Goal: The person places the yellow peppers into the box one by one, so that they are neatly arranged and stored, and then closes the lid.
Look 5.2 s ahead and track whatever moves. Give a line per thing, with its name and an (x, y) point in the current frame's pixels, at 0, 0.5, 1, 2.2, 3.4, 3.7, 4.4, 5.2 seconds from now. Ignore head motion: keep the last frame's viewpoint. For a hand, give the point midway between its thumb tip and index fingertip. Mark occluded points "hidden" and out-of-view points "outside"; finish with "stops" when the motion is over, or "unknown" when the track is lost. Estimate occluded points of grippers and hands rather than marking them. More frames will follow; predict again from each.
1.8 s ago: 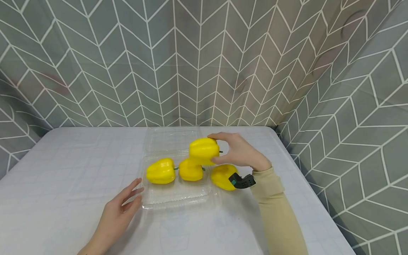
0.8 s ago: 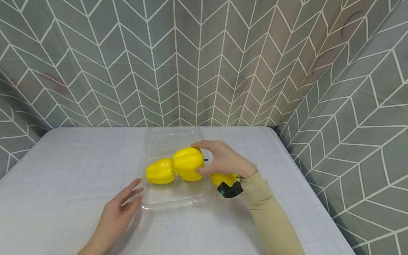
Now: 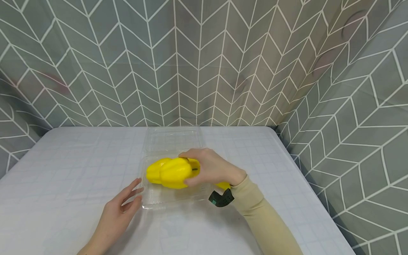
yellow bell pepper: (176, 173) (170, 178) (166, 184) (164, 187) (161, 190) stops
right hand: (179, 171) (175, 176) (170, 180) (165, 187) (165, 189) (165, 189) (166, 188) (177, 185)

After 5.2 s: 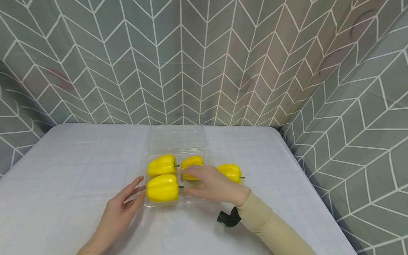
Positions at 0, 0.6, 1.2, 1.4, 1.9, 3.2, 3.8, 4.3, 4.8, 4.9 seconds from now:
yellow bell pepper: (229, 174) (229, 174) (229, 174) (229, 174) (229, 177) (229, 175) (229, 169) (229, 163) (218, 166) (215, 167)
right hand: (180, 184) (204, 178) (223, 173) (226, 173) (231, 175) (233, 176) (234, 169) (234, 163) (223, 166) (220, 168)

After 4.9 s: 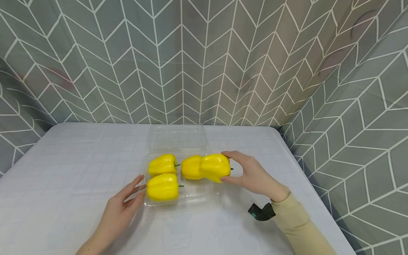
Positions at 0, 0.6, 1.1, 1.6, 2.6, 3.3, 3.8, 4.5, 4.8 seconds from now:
yellow bell pepper: (215, 167) (202, 176) (199, 180) (197, 181) (195, 183) stops
right hand: (220, 168) (208, 176) (203, 180) (201, 181) (200, 181) (198, 184) stops

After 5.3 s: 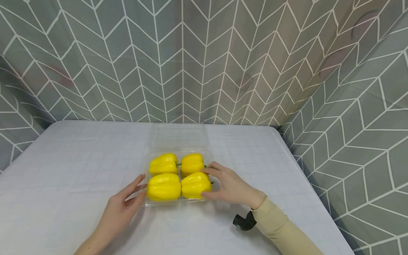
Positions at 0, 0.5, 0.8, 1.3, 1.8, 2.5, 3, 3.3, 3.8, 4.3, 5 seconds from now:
yellow bell pepper: (196, 186) (197, 187) (204, 184) stops
clear plastic clamshell box: (180, 174) (182, 176) (184, 176) (185, 175) (185, 173) (189, 171) (188, 171) (188, 171) (188, 169) (188, 167) (189, 171)
left hand: (142, 184) (144, 185) (146, 185) (147, 169) (151, 157) (152, 149) (153, 148) (153, 148) (153, 148) (153, 148) (154, 152)
right hand: (198, 185) (201, 185) (206, 177) (210, 161) (214, 150) (216, 147) stops

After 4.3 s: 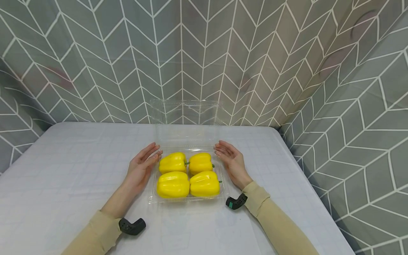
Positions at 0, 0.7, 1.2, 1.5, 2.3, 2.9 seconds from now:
left hand: (153, 149) (153, 153) (151, 154) (152, 155) (149, 184) (149, 187)
right hand: (218, 148) (217, 150) (219, 151) (220, 154) (224, 181) (224, 183)

